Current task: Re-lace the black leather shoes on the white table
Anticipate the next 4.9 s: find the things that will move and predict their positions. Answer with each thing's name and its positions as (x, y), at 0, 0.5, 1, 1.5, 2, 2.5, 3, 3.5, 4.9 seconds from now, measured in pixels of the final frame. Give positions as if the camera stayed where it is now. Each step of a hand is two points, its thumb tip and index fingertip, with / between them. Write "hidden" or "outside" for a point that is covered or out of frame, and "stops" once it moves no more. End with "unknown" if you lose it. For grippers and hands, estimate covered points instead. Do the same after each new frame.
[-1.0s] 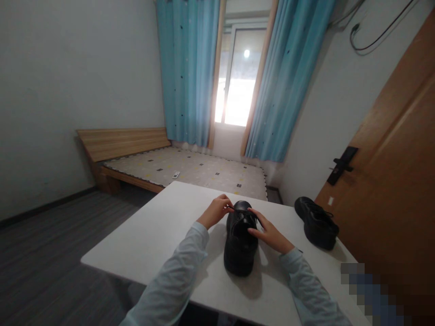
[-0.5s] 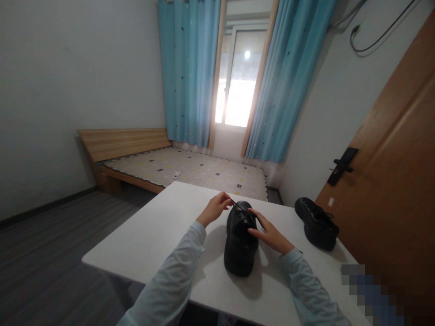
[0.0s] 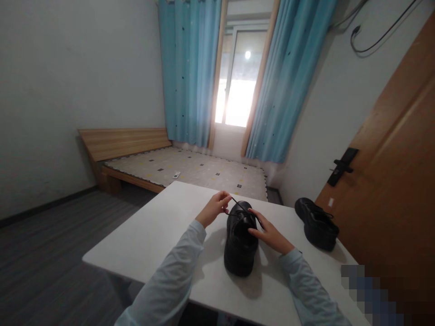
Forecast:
black shoelace: (237, 206) (237, 209) (238, 211) (238, 207) (253, 216) (258, 225) (259, 226) (257, 224) (257, 222)
left hand: (233, 197)/(229, 200) (236, 204)/(234, 206) (237, 215)/(234, 214) (235, 203)/(233, 206) (233, 198)/(230, 214) (242, 221)/(242, 210) (238, 212)/(242, 210) (238, 214)/(242, 210) (234, 213)/(241, 210)
right hand: (249, 229)/(248, 210) (248, 229)/(248, 209) (248, 229)/(248, 208) (249, 229)/(250, 209) (258, 217)/(257, 218) (254, 216)/(255, 217) (252, 214)/(255, 218) (254, 210)/(257, 215) (259, 213)/(260, 214)

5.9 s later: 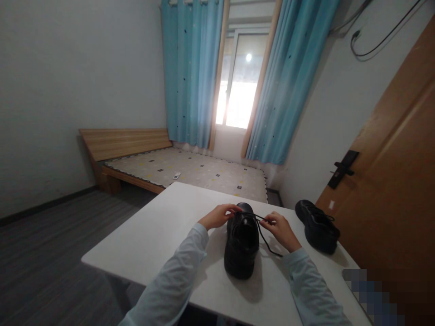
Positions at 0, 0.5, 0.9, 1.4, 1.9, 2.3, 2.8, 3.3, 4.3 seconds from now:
black shoelace: (260, 225) (262, 217) (263, 217) (261, 218) (261, 221) (262, 222) (263, 221) (264, 221) (255, 216)
right hand: (260, 221)/(263, 226) (274, 215)/(276, 216) (280, 208)/(281, 212) (272, 209)/(274, 212) (257, 218)/(258, 218) (258, 219)/(260, 222) (265, 219)/(267, 222) (268, 221)/(270, 225) (252, 227)/(254, 206)

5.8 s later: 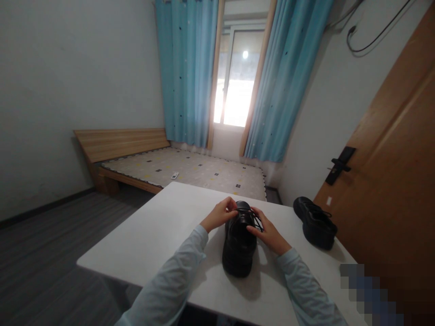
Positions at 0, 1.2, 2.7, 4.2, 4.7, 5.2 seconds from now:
black shoelace: (251, 215) (239, 210) (232, 206) (224, 195) (229, 193) (248, 213)
left hand: (238, 213)/(235, 209) (235, 212)/(233, 208) (225, 202)/(225, 202) (219, 190)/(217, 191) (226, 193)/(224, 193) (242, 214)/(245, 212)

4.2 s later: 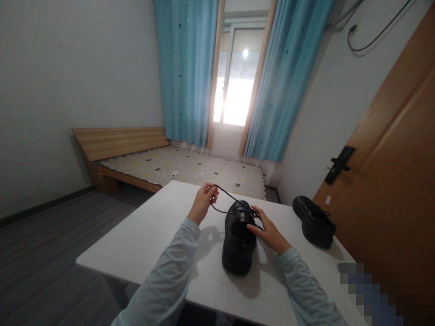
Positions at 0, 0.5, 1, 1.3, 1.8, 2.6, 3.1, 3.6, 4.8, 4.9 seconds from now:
black shoelace: (222, 192) (227, 191) (246, 211) (257, 212) (263, 210) (259, 220) (255, 217) (237, 207) (227, 207) (227, 209)
left hand: (218, 187)/(215, 189) (224, 190)/(222, 190) (240, 211)/(243, 209) (238, 207)/(239, 204) (235, 204)/(238, 204) (234, 209)/(237, 207) (232, 208)/(234, 207) (231, 205)/(230, 206) (224, 205)/(223, 205) (224, 209)/(224, 209)
right hand: (248, 226)/(250, 206) (248, 225)/(250, 204) (249, 221)/(246, 218) (259, 213)/(258, 213) (285, 202)/(285, 202) (261, 213)/(255, 206) (248, 218)/(246, 205) (245, 221)/(243, 213) stops

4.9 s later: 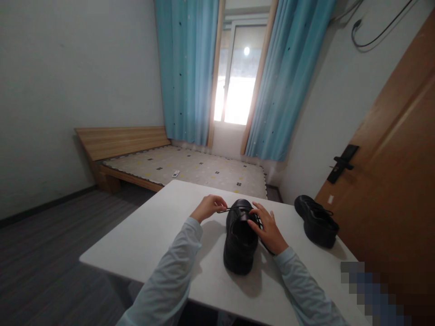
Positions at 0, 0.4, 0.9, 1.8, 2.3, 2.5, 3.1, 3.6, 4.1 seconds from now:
black shoelace: (230, 208) (228, 208) (227, 194) (210, 198) (215, 199) (220, 214) (220, 211) (219, 217) (215, 207)
left hand: (227, 209)/(226, 208) (222, 211)/(222, 213) (217, 187)/(218, 191) (185, 176)/(190, 179) (222, 189)/(218, 188) (233, 205)/(230, 199) (229, 206)/(228, 210) (233, 211)/(230, 212) (222, 195)/(222, 201)
right hand: (249, 221)/(248, 214) (249, 221)/(249, 215) (250, 221)/(249, 215) (250, 221)/(250, 215) (249, 221)/(251, 210) (249, 222)/(253, 206) (254, 230)/(251, 209) unknown

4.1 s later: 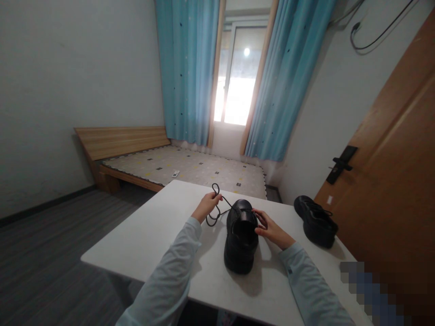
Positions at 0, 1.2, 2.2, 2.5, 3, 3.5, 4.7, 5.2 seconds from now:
black shoelace: (215, 206) (197, 192) (183, 208) stops
left hand: (222, 195)/(222, 201) (194, 181)/(194, 185) (202, 189)/(203, 187) (238, 205)/(239, 205) (256, 224)/(258, 223) (249, 233)/(249, 231) unknown

